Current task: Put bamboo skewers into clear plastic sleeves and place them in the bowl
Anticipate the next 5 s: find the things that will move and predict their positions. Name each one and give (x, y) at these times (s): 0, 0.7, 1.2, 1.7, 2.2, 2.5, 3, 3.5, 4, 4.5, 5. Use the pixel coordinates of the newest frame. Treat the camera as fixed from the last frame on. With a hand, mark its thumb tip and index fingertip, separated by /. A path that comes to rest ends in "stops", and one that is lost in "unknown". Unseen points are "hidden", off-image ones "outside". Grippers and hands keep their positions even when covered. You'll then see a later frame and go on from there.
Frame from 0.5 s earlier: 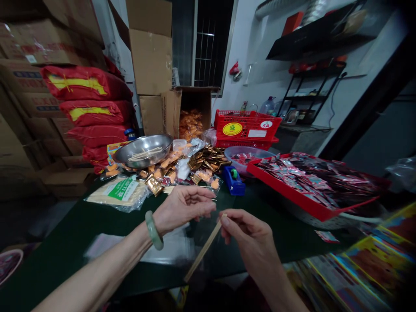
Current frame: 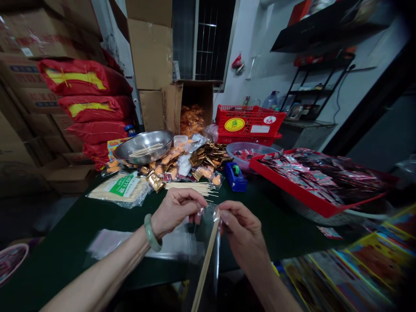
clear sleeve with bamboo skewers: (206, 263) (193, 261) (190, 244) (147, 181) (148, 159) (149, 151) stops
small bunch of bamboo skewers: hidden hidden hidden hidden hidden hidden (206, 194) (239, 201) (244, 209) (219, 246) (212, 221)
clear plastic sleeve: hidden hidden hidden hidden hidden hidden hidden hidden hidden (134, 259) (156, 236)
left hand: (205, 206)/(206, 208) (201, 197)/(206, 210) (202, 199)/(202, 202) (154, 154)/(154, 157) unknown
right hand: (222, 210)/(220, 210) (227, 211)/(218, 211) (217, 205)/(225, 198) (200, 194)/(196, 199) (196, 190)/(195, 193) (196, 187)/(197, 192) (205, 193)/(208, 200) (229, 200)/(229, 203) (241, 207)/(243, 214) (222, 234)/(225, 252) (214, 219)/(211, 220)

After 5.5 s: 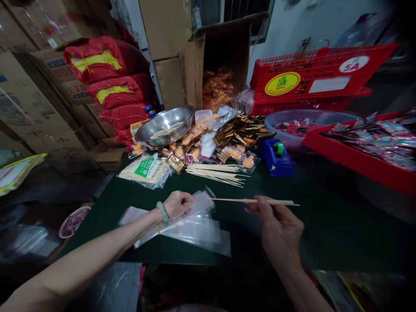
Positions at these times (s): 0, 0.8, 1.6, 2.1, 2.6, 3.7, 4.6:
small bunch of bamboo skewers: (255, 201) (253, 196) (255, 198) (236, 204) (237, 205) (201, 206) (215, 213)
clear plastic sleeve: (177, 218) (177, 216) (177, 216) hidden hidden (178, 218) (211, 219)
left hand: (194, 205)/(195, 206) (193, 207)/(206, 198) (183, 211)/(194, 209) unknown
right hand: (258, 198)/(256, 198) (257, 193)/(254, 193) (261, 195)/(258, 196) (239, 200)/(236, 208) (243, 203)/(240, 207) (213, 193)/(212, 199) (232, 200)/(223, 202)

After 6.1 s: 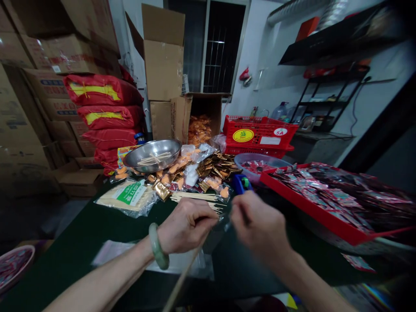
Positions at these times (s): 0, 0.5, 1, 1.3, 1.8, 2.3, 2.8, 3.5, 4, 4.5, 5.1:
small bunch of bamboo skewers: (187, 270) (209, 253) (206, 264) (201, 264) (191, 253) (193, 272) (179, 252) (161, 157) hidden hidden hidden
clear plastic sleeve: (189, 269) (213, 251) (211, 263) (206, 262) (194, 254) (195, 271) (182, 252) (161, 157) hidden hidden hidden
small bunch of bamboo skewers: hidden hidden hidden hidden hidden hidden hidden (199, 198) (237, 176) (261, 219) (222, 235)
left hand: (215, 220)/(217, 231) (216, 191)/(215, 195) (206, 218)/(215, 221) (199, 216)/(212, 218) (197, 216)/(192, 200) (194, 219)/(190, 221) (190, 223)/(179, 235) (162, 159)/(163, 153) (142, 258)/(138, 260) (173, 225)/(177, 222) (177, 237)/(182, 230)
right hand: (243, 202)/(238, 209) (252, 277)/(241, 254) (201, 263)/(203, 275) (196, 260)/(200, 274) (202, 269)/(193, 225) (198, 232)/(208, 245) (194, 226)/(201, 240) (201, 201)/(200, 205) (222, 192)/(222, 195) (248, 219)/(251, 219) (223, 229)/(223, 246)

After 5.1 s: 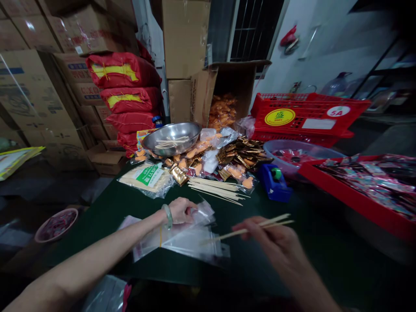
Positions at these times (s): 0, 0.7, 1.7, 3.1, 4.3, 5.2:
small bunch of bamboo skewers: (247, 230) (254, 218) (241, 211) (217, 208) (192, 222) (229, 213)
clear plastic sleeve: (176, 228) (177, 227) (177, 226) (178, 228) (187, 226) (228, 217)
left hand: (192, 221)/(197, 215) (189, 221)/(191, 223) (200, 215)/(206, 218) (197, 214)/(191, 220) (202, 210)/(203, 211) (211, 211)/(213, 190)
right hand: (249, 224)/(246, 240) (251, 212)/(242, 214) (245, 206)/(242, 222) (237, 189)/(237, 196) (214, 209)/(218, 206) (262, 177)/(263, 177)

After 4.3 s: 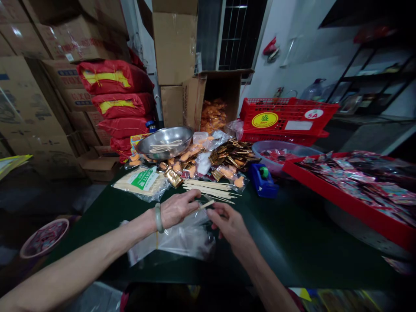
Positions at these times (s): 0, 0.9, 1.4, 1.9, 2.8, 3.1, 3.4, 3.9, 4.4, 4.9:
small bunch of bamboo skewers: (187, 221) (218, 211) (205, 241) (191, 242) (219, 249) (226, 250) (225, 251) (225, 270) (213, 270) (198, 248)
clear plastic sleeve: (182, 225) (217, 214) (206, 242) (193, 242) (220, 247) (229, 250) (224, 249) (221, 267) (209, 268) (197, 244)
left hand: (196, 209)/(197, 211) (204, 209)/(205, 190) (226, 217)/(224, 208) (217, 196)/(217, 199) (215, 187)/(212, 193) (248, 198)/(241, 207) (247, 205)/(242, 205) (230, 209)/(228, 212) (222, 210)/(224, 220) (221, 213)/(210, 197)
right hand: (207, 207)/(211, 205) (248, 174)/(249, 174) (228, 185)/(228, 192) (240, 181)/(235, 177) unknown

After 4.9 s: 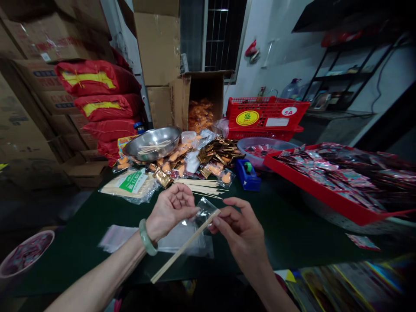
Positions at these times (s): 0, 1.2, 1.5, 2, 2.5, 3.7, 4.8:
small bunch of bamboo skewers: (186, 245) (155, 148) stops
clear plastic sleeve: (185, 242) (155, 148) stops
small bunch of bamboo skewers: hidden (201, 185) (201, 185) (234, 177) (248, 193) (224, 200) (218, 204)
left hand: (201, 209)/(193, 195) (151, 120)/(151, 116) (170, 171)/(171, 168) (165, 216)/(166, 216) (170, 229)/(176, 228) (177, 220)/(176, 224) unknown
right hand: (216, 217)/(221, 205) (203, 194)/(201, 193) (203, 191)/(203, 193) (219, 184)/(221, 188) (238, 193)/(239, 195) (218, 195)/(217, 203) (216, 198)/(216, 204)

